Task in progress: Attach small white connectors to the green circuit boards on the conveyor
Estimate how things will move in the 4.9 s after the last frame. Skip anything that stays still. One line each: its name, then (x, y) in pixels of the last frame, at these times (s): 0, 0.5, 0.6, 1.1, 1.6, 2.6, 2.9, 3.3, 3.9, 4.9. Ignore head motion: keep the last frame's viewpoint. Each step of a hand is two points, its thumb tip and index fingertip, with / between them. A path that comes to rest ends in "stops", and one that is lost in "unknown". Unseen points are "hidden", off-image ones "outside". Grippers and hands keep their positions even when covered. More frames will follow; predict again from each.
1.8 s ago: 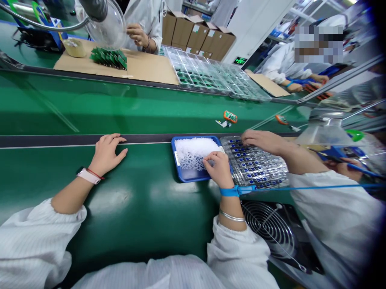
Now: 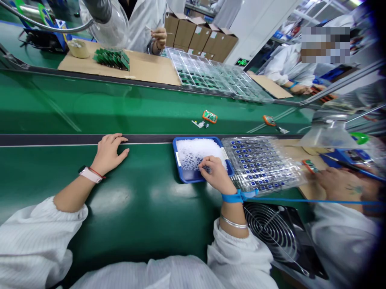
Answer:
green circuit board in orange case: (210, 116) (210, 116) (210, 116) (210, 116) (210, 116) (210, 116) (210, 116) (210, 116) (210, 116) (136, 111)
left hand: (128, 149)/(127, 141) (128, 149)/(127, 141) (128, 149)/(127, 139) (132, 150)/(129, 136) (135, 149)/(127, 133) (132, 146)/(130, 136) (151, 157)/(149, 157) (165, 174)/(161, 172) (170, 170)/(164, 174) (143, 116)/(134, 107)
right hand: (201, 167)/(199, 169) (209, 160)/(208, 157) (212, 158)/(213, 152) (212, 155)/(213, 147) (207, 156)/(209, 148) (202, 155)/(204, 151) (204, 157)/(204, 154) (205, 157)/(205, 154) (205, 159)/(203, 156) (200, 156)/(198, 155)

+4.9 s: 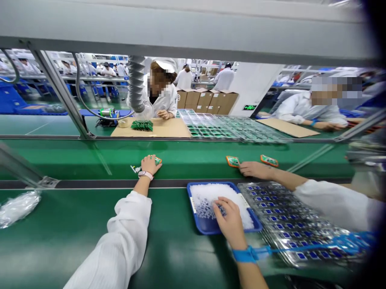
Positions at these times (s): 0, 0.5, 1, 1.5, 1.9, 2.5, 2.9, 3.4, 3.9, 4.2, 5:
green circuit board in orange case: (156, 161) (157, 170) (170, 205) (160, 216) (165, 225) (166, 221) (168, 220) (168, 220) (167, 219) (166, 219) (163, 220)
left hand: (161, 164)/(155, 157) (158, 177)/(161, 162) (162, 210)/(175, 209) (165, 225)/(164, 203) (167, 233)/(168, 209) (167, 233)/(168, 210) (165, 230)/(167, 208) (165, 229)/(166, 208) (165, 229)/(167, 208) (166, 215)/(167, 209) (164, 210)/(165, 214)
right hand: (213, 204)/(212, 202) (217, 206)/(217, 204) (219, 207)/(218, 205) (219, 213)/(218, 217) (218, 212)/(218, 215) (220, 214)/(219, 217) (221, 214)/(219, 218) (225, 217)/(224, 221) (224, 215)/(222, 221) (181, 209)/(179, 214) (169, 209)/(169, 215)

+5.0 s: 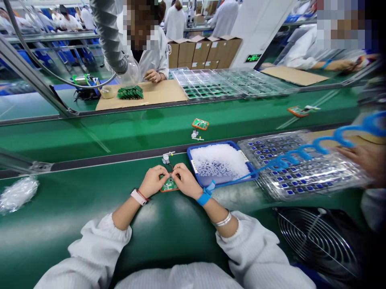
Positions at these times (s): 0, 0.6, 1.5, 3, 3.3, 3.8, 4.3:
green circuit board in orange case: (169, 184) (173, 182) (171, 182) (133, 121) (119, 132) (36, 149) (36, 149)
green circuit board in orange case: (201, 124) (201, 124) (201, 124) (201, 124) (201, 124) (148, 126) (173, 156)
left hand: (169, 175)/(170, 178) (170, 178)/(170, 176) (169, 176)/(170, 176) (133, 128)/(129, 123) (125, 136)/(115, 128) (153, 135)/(143, 125) (164, 159)/(177, 155)
right hand: (173, 174)/(174, 179) (223, 172)/(223, 177) (208, 169)/(206, 173) (183, 165)/(178, 166) (181, 165)/(178, 169) (179, 167)/(176, 171) (180, 169)/(177, 171)

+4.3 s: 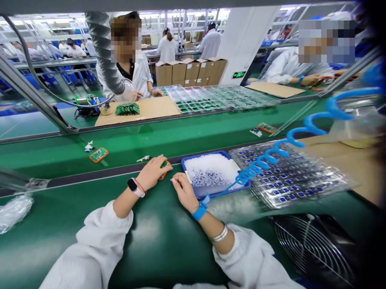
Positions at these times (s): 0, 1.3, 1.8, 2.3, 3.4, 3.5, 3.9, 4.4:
green circuit board in orange case: (163, 169) (163, 196) (160, 197) (159, 196) (161, 195) (161, 194) (159, 195) (158, 197)
left hand: (159, 172)/(171, 167) (164, 204)/(164, 186) (165, 185)/(166, 187) (162, 188)/(163, 191) (162, 188)/(163, 180) (162, 188)/(163, 180) (162, 188)/(163, 181) (162, 188)/(164, 183)
right hand: (174, 180)/(171, 183) (218, 182)/(217, 187) (168, 185)/(167, 188) (166, 188)/(166, 192) (210, 183)/(210, 188) (210, 184)/(210, 188) (210, 184)/(210, 189) (190, 184)/(189, 187)

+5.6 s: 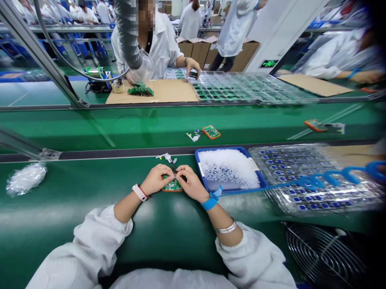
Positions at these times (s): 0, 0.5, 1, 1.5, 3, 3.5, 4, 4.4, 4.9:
green circuit board in orange case: (173, 185) (172, 185) (172, 186) (173, 184) (124, 136) stops
green circuit board in orange case: (211, 132) (211, 132) (211, 132) (211, 132) (164, 133) (165, 138) (180, 180) (179, 185) (176, 189)
left hand: (174, 177)/(174, 180) (174, 177)/(175, 179) (174, 178)/(175, 180) (173, 176)/(174, 179) (165, 137)/(156, 141) (157, 137)/(153, 139) (171, 172)/(173, 169) (178, 197)/(180, 177) (176, 180)/(177, 183)
right hand: (177, 176)/(177, 180) (177, 177)/(177, 180) (177, 177)/(177, 181) (177, 176)/(177, 180) (184, 171)/(181, 173) (236, 175)/(236, 178) (228, 179)/(227, 183) (211, 174)/(210, 178) (180, 180)/(179, 185)

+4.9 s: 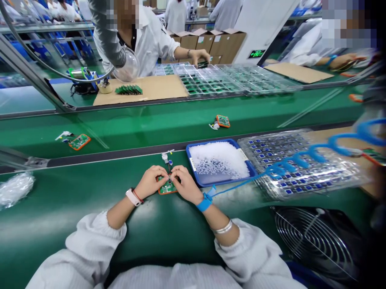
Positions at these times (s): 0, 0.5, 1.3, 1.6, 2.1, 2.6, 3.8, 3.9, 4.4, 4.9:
green circuit board in orange case: (167, 186) (167, 185) (167, 184) (166, 186) (166, 186) (166, 187) (167, 186) (165, 182) (124, 131) (116, 136)
green circuit board in orange case: (223, 121) (223, 121) (223, 121) (223, 121) (223, 121) (223, 121) (223, 121) (223, 121) (223, 121) (150, 128)
left hand: (169, 177)/(169, 180) (168, 178)/(168, 177) (167, 178)/(169, 175) (168, 176)/(169, 177) (167, 177)/(169, 180) (167, 178)/(168, 180) (170, 198)/(172, 176) (168, 191)/(168, 169) (129, 133)/(121, 123) (156, 134)/(148, 127)
right hand: (173, 177)/(172, 181) (179, 174)/(178, 178) (218, 172)/(217, 177) (176, 175)/(175, 179) (173, 177)/(172, 181) (172, 177)/(172, 181) (175, 172)/(175, 176) stops

